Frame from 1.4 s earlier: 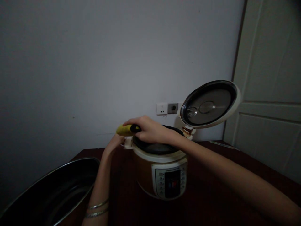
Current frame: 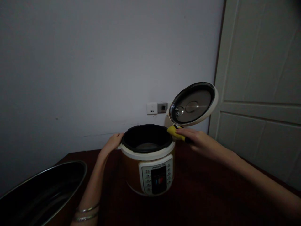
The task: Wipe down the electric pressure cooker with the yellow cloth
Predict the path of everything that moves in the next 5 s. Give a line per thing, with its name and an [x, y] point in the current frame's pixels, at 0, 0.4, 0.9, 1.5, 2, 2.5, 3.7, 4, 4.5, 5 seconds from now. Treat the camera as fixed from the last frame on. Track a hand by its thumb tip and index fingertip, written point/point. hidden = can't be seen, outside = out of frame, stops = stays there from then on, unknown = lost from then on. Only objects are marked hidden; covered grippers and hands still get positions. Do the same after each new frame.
yellow and black cloth: [177, 134] [176, 138] [183, 133] [173, 138] [169, 149] [169, 149] [180, 134] [176, 131] [177, 134] [175, 142]
left hand: [124, 135]/[126, 140] [124, 134]/[125, 140] [125, 134]/[126, 140] [119, 129]/[119, 128] [159, 148]/[158, 145] [160, 145]/[160, 143] [123, 131]/[124, 128] [126, 133]/[125, 130] [127, 134]/[127, 133] [126, 134]/[127, 133]
right hand: [190, 142]/[174, 133] [186, 149]/[174, 144] [194, 140]/[180, 129] [176, 137]/[174, 133] [172, 148]/[168, 139] [164, 149]/[164, 140] [183, 135]/[175, 133] [182, 129]/[176, 131] [178, 135]/[174, 140] [183, 139]/[174, 144]

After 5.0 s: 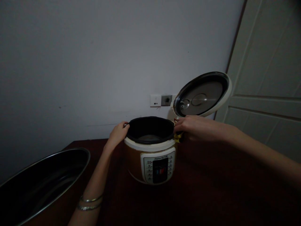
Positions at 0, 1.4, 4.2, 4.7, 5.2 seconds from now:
yellow and black cloth: [179, 135] [155, 140] [118, 140] [154, 149] [184, 126]
right hand: [188, 132]/[178, 137] [163, 140]/[153, 137] [124, 140]/[118, 136] [165, 153]/[154, 149] [187, 130]/[184, 124]

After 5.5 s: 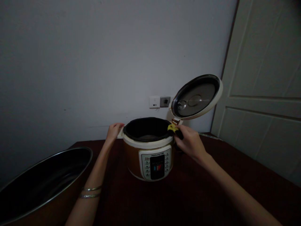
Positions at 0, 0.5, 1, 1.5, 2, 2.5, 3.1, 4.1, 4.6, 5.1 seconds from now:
yellow and black cloth: [175, 130] [186, 137] [182, 133] [179, 130] [188, 127] [187, 132] [176, 121] [173, 120] [177, 124] [177, 127]
right hand: [176, 135]/[173, 131] [184, 140]/[184, 136] [181, 132]/[180, 128] [179, 132]/[177, 127] [187, 128]/[184, 123] [183, 123]/[181, 123] [163, 116]/[165, 114] [166, 116]/[164, 111] [170, 122]/[165, 118] unknown

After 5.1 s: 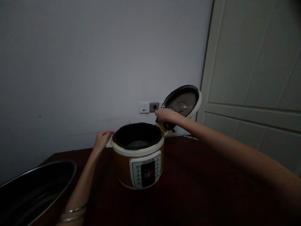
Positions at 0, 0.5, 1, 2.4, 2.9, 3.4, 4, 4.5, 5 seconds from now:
yellow and black cloth: [166, 132] [166, 135] [173, 140] [145, 168] [159, 164] [151, 159] [150, 162] [151, 182] [151, 197]
left hand: [110, 134]/[114, 133] [111, 133]/[114, 133] [110, 134]/[114, 134] [107, 130]/[110, 128] [166, 178]/[166, 156] [141, 171]/[151, 164] [141, 177]/[149, 169] [141, 201]/[148, 191] [145, 216]/[150, 205]

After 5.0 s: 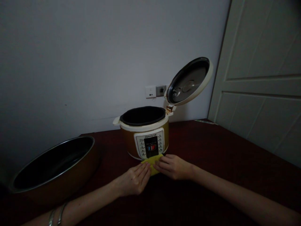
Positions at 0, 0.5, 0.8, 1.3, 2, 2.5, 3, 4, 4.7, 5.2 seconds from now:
yellow and black cloth: [153, 164] [158, 133] [159, 135] [161, 154] [140, 139] [140, 158] [146, 161] [149, 163] [162, 135] [159, 151]
left hand: [147, 176]/[152, 170] [154, 144]/[159, 138] [156, 148]/[159, 141] [159, 169]/[161, 160] [129, 152]/[136, 145] [131, 168]/[137, 163] [136, 171]/[141, 165] [142, 173]/[145, 167] [155, 146]/[158, 139] [154, 160]/[157, 156]
right hand: [160, 170]/[155, 167] [170, 138]/[161, 133] [169, 140]/[161, 136] [171, 158]/[163, 155] [151, 145]/[144, 139] [148, 163]/[144, 160] [155, 166]/[150, 162] [159, 166]/[154, 163] [170, 136]/[164, 136] [168, 155]/[164, 153]

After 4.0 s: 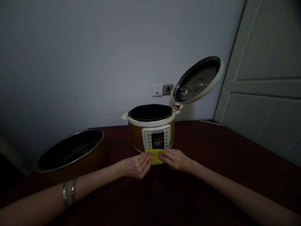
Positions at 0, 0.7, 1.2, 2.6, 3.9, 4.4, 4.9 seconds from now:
yellow and black cloth: [155, 156] [170, 130] [165, 146] [170, 144] [148, 152] [157, 162] [181, 136]
left hand: [148, 165]/[151, 159] [163, 139]/[166, 134] [161, 154]/[163, 150] [166, 151]/[168, 148] [142, 158]/[145, 157] [153, 168]/[152, 168] [162, 130]/[168, 126]
right hand: [164, 160]/[160, 157] [177, 132]/[171, 131] [174, 150]/[169, 148] [178, 150]/[173, 148] [153, 154]/[151, 152] [164, 167]/[161, 165] [184, 142]/[183, 135]

